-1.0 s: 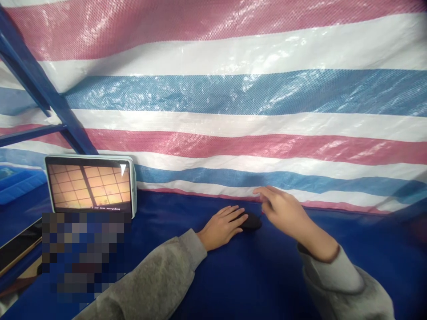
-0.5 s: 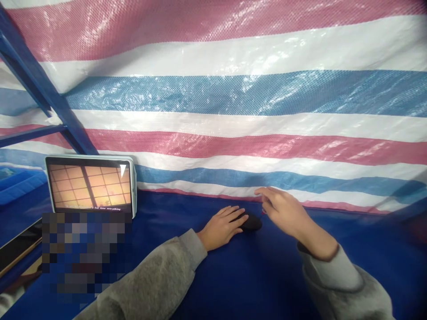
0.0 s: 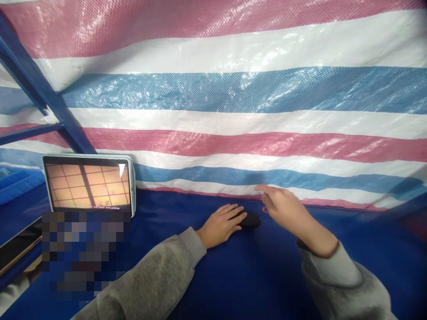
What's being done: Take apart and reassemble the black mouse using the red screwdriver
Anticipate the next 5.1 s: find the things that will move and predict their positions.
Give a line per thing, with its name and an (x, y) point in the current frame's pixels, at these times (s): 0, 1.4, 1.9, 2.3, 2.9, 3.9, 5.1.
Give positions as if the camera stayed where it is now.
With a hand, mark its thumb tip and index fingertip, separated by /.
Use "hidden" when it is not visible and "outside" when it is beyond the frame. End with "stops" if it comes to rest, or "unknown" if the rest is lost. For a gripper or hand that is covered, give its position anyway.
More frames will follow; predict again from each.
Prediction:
right hand: (266, 195)/(254, 189) (272, 202)/(259, 195) (266, 196)/(257, 195) (268, 197)/(256, 192) (267, 197)/(257, 193) (269, 199)/(256, 190) (266, 197)/(255, 191)

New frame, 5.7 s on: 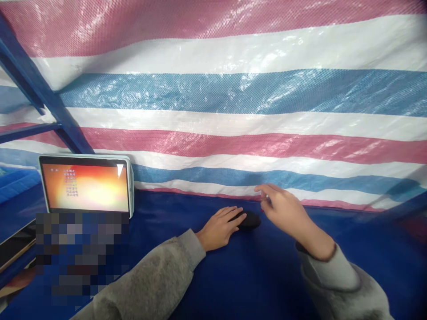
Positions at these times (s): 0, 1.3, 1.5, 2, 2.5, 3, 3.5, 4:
red screwdriver with clear handle: (263, 204) (267, 208) (252, 230) (238, 246) (234, 245) stops
left hand: (238, 228)/(249, 215) (238, 228)/(248, 216) (239, 233)/(247, 214) (234, 217)/(239, 205) (234, 214)/(237, 208) (234, 217)/(237, 206) (231, 217)/(236, 213) (230, 215)/(236, 214)
right hand: (266, 197)/(255, 190) (268, 198)/(258, 193) (261, 222)/(246, 219) (253, 250)/(245, 248) (243, 225)/(242, 207) (241, 226)/(243, 211) stops

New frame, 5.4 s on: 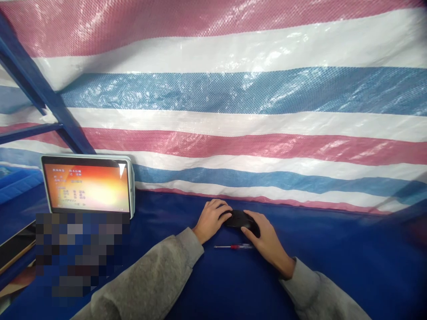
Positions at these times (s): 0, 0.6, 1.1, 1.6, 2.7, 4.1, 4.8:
left hand: (232, 213)/(233, 211) (232, 213)/(233, 212) (232, 213)/(235, 212) (232, 214)/(235, 212) (232, 218)/(239, 216) (240, 228)/(242, 208) (240, 234)/(243, 210)
right hand: (243, 226)/(244, 212) (244, 226)/(244, 212) (243, 226)/(244, 212) (243, 226)/(244, 212) (243, 227)/(244, 212) (253, 218)/(252, 213) (247, 219)/(246, 217)

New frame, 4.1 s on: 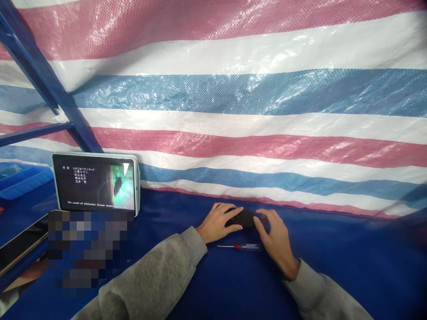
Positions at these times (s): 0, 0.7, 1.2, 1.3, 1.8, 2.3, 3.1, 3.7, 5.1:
black mouse body: (242, 219) (243, 222) (242, 223) (242, 225) (243, 226) (244, 231) stops
black mouse top cover: hidden hidden (242, 218) (241, 221) (244, 217) (239, 210) (241, 206) stops
green and brown circuit board: hidden hidden hidden hidden hidden (239, 229) (241, 229) (245, 217) (246, 218)
left hand: (242, 228)/(245, 209) (243, 234)/(246, 210) (242, 228)/(240, 209) (243, 233)/(241, 211) (241, 234)/(241, 207) (231, 210)/(230, 195) (239, 231)/(235, 224) (243, 221)/(242, 212) (242, 223)/(244, 207)
right hand: (256, 218)/(255, 214) (250, 219)/(248, 217) (244, 229)/(245, 211) (242, 232)/(244, 214) (248, 223)/(248, 209) (257, 216)/(254, 206) (257, 217)/(253, 211) (247, 225)/(249, 209) (255, 221)/(253, 229)

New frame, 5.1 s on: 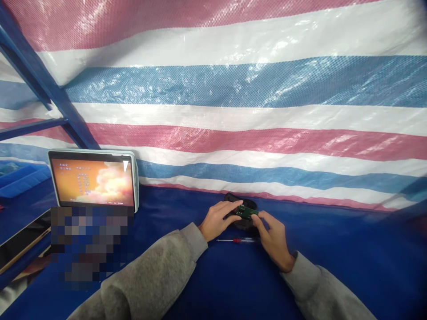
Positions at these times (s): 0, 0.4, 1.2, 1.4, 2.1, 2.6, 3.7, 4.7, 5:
black mouse top cover: (240, 201) (240, 201) (240, 201) (240, 201) (240, 201) (240, 201) (240, 201) (248, 205) (247, 205)
green and brown circuit board: (245, 212) (245, 212) (245, 209) (245, 209) (245, 210) (246, 212) (242, 219) stops
left hand: (241, 218)/(243, 202) (241, 217)/(243, 203) (240, 216)/(241, 201) (239, 215)/(241, 200) (240, 216)/(242, 199) (243, 221)/(244, 205) (237, 219)/(240, 216) (239, 220)/(239, 217) (239, 216)/(240, 197)
right hand: (254, 216)/(253, 224) (253, 215)/(253, 226) (251, 217)/(251, 203) (251, 217)/(251, 204) (251, 217)/(252, 204) (255, 215)/(252, 222) (259, 213)/(252, 219) (257, 209)/(258, 207) (261, 210)/(262, 208)

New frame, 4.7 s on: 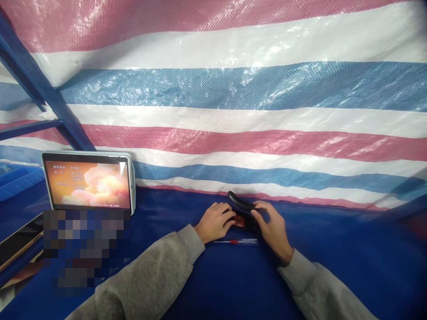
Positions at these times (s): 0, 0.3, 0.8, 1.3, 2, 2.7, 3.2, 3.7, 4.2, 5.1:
red screwdriver with clear handle: (235, 242) (235, 242) (235, 242) (235, 242) (235, 242) (235, 242) (235, 242) (235, 242) (237, 243) (241, 198)
black mouse body: (243, 226) (243, 226) (243, 226) (242, 223) (241, 223) (241, 222) (241, 217) stops
black mouse top cover: (244, 206) (242, 206) (242, 212) (242, 218) (241, 219) (241, 219) (242, 212) hidden hidden hidden
left hand: (236, 222)/(236, 218) (236, 217)/(237, 199) (239, 222)/(239, 199) (237, 233)/(240, 201) (238, 232)/(241, 203) (238, 232)/(240, 202) (236, 216)/(234, 197) (240, 225)/(244, 212) (237, 216)/(243, 208) (231, 207)/(231, 205)
right hand: (254, 210)/(255, 208) (258, 211)/(259, 209) (249, 221)/(249, 204) (246, 226)/(242, 209) (244, 227)/(240, 211) (243, 226)/(239, 212) (249, 220)/(246, 204) (257, 209)/(250, 206) (257, 243)/(253, 240) (253, 193)/(252, 193)

